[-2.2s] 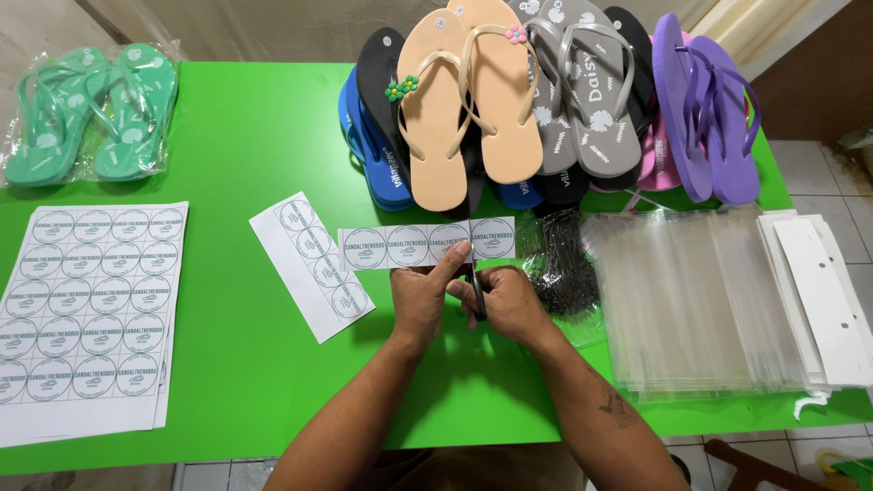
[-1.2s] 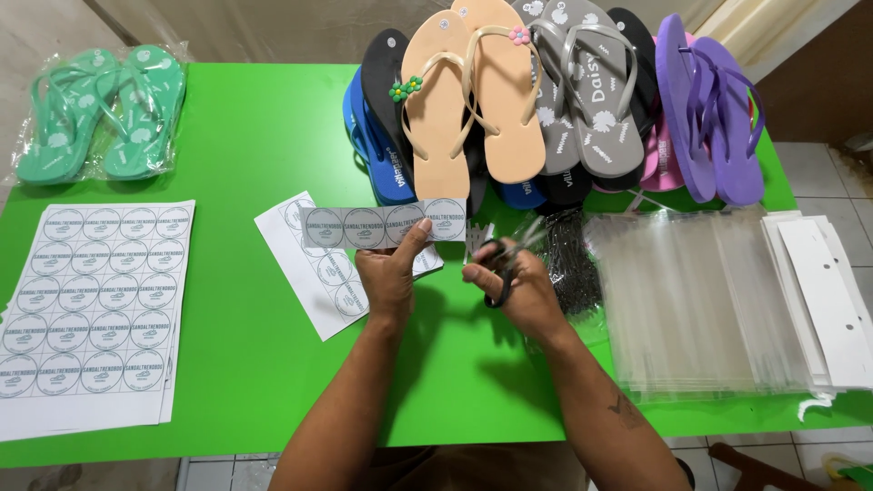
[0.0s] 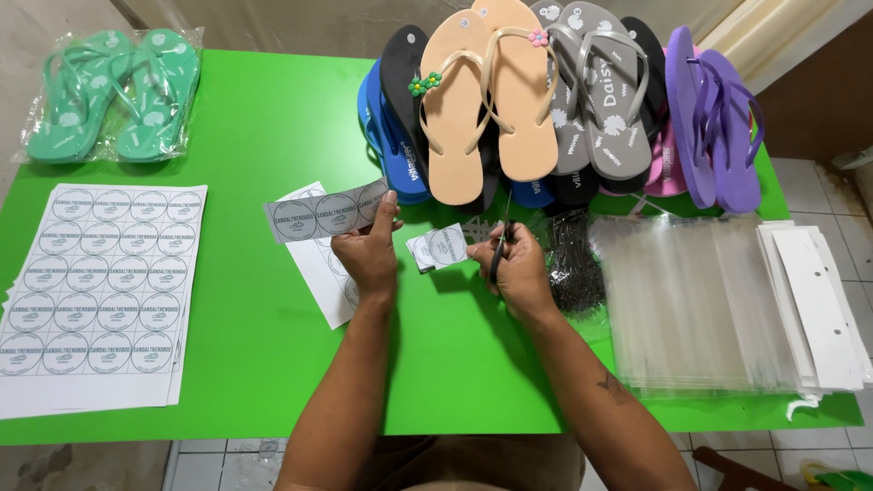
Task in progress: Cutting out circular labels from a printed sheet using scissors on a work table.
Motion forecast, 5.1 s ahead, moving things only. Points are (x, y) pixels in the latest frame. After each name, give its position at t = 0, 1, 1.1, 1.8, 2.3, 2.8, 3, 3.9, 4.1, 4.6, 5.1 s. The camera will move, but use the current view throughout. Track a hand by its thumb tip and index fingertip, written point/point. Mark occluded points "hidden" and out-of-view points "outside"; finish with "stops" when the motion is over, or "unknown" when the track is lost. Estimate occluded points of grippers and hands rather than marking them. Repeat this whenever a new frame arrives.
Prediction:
black-handled scissors: (502, 239) (469, 233) (466, 232) (518, 231) (527, 232) (538, 228) (541, 229) (468, 275) stops
trimmed strip of circular labels: (334, 213) (371, 210) (370, 210) (424, 223) (429, 219) (438, 214) (437, 211) (432, 208) (440, 212) (446, 217) (447, 217)
left hand: (395, 200)/(375, 194) (429, 208)/(417, 212) (430, 206)/(414, 209) (461, 222)/(451, 225) (446, 219)/(440, 227) (450, 215)/(444, 227) (447, 214)/(441, 224) (443, 212)/(435, 206) (452, 216)/(446, 212) (454, 221)/(449, 217) (455, 221)/(451, 217)
right hand: (470, 248)/(495, 235) (448, 248)/(477, 231) (448, 250)/(478, 230) (481, 230)/(506, 220) (491, 224)/(517, 213) (501, 219)/(527, 211) (510, 213)/(524, 210) (443, 279)/(460, 299) (448, 272)/(461, 297) stops

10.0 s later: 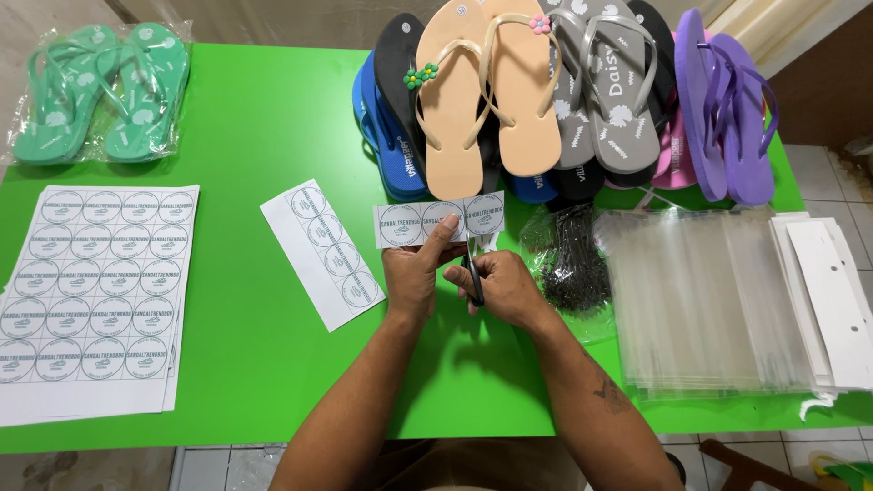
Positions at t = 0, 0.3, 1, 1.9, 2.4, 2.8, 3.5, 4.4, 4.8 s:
black-handled scissors: (472, 267) (473, 267) (475, 265) (473, 264) (472, 264) (472, 265) (539, 230) (502, 242) (480, 243)
trimmed strip of circular labels: (441, 220) (440, 220) (445, 224) (445, 224) (443, 226) (424, 230) (412, 219) (401, 212) (341, 212)
square label with round logo: hidden hidden hidden hidden hidden (487, 227) (471, 225) (451, 234) (430, 240)
left hand: (457, 221)/(446, 217) (459, 219)/(447, 216) (462, 222)/(449, 216) (470, 224)/(456, 214) (475, 227)/(459, 218) (476, 229)/(460, 222) (463, 222)/(446, 206) (454, 216)/(440, 207) (389, 198)/(373, 210)
right hand: (443, 269)/(461, 299) (443, 269)/(462, 299) (443, 267)/(462, 296) (445, 263)/(462, 295) (444, 266)/(463, 297) (443, 268)/(462, 299) (494, 224)/(523, 203) (469, 245)/(493, 222) (451, 253)/(471, 230)

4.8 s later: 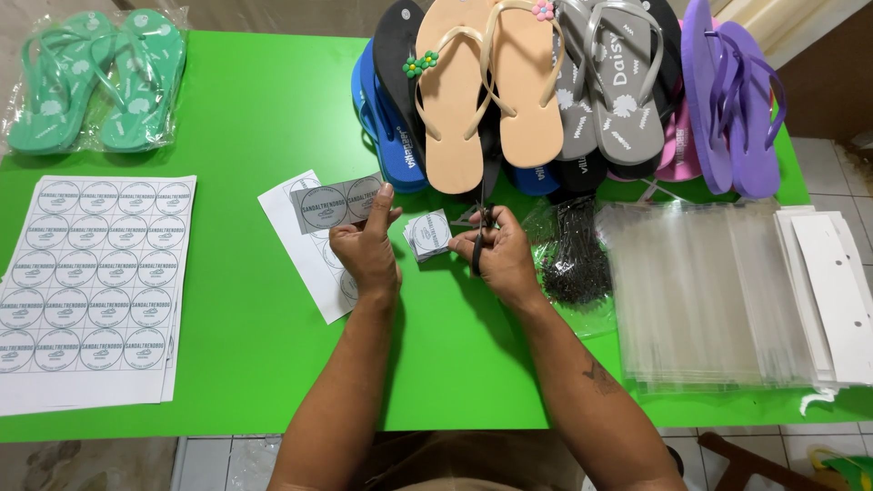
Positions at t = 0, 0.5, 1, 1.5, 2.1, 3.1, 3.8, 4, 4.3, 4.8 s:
black-handled scissors: (480, 235) (468, 230) (479, 233) (475, 232) (521, 229) (540, 219) (472, 267) (468, 268) (473, 267) (475, 264)
trimmed strip of circular labels: (340, 203) (369, 205) (378, 205) (372, 205) (430, 216) (456, 203) (419, 176) (435, 182) (456, 196) (465, 203)
left hand: (388, 188)/(372, 201) (416, 203)/(398, 203) (428, 200)/(409, 211) (424, 199)/(404, 202) (479, 232)/(466, 227) (450, 205)/(442, 214) (408, 188)/(408, 192) (423, 192)/(421, 194) (447, 203)/(442, 208) (457, 206)/(450, 213)
right hand: (451, 245)/(471, 222) (448, 245)/(466, 223) (442, 233)/(462, 217) (442, 234)/(464, 219) (481, 217)/(505, 203) (501, 210)/(528, 198) (445, 271)/(456, 283) (447, 274)/(456, 296) (449, 266)/(459, 285) (452, 262)/(464, 285)

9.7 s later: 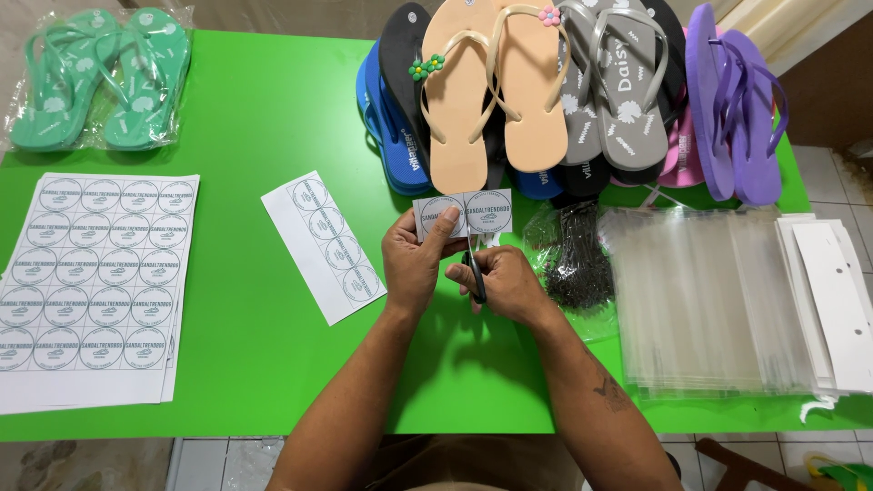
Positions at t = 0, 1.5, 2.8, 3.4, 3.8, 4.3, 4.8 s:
black-handled scissors: (473, 265) (472, 264) (469, 266) (470, 268) (462, 277) (540, 230) (511, 235)
trimmed strip of circular labels: (461, 214) (462, 220) (441, 226) (438, 227) (411, 216) (431, 227) (426, 224)
square label with round logo: hidden hidden (487, 221) (486, 225) (454, 205) (473, 224) (459, 233)
left hand: (459, 206)/(454, 210) (454, 209)/(451, 213) (469, 224)/(448, 214) (469, 223)/(449, 221) (443, 207)/(423, 207) (461, 224)/(451, 214) (459, 218)/(448, 208)
right hand: (446, 266)/(462, 291) (445, 266)/(461, 290) (441, 268)/(464, 294) (440, 268)/(465, 299) (438, 292)/(467, 307) (493, 222)/(520, 202) (477, 234)/(501, 213)

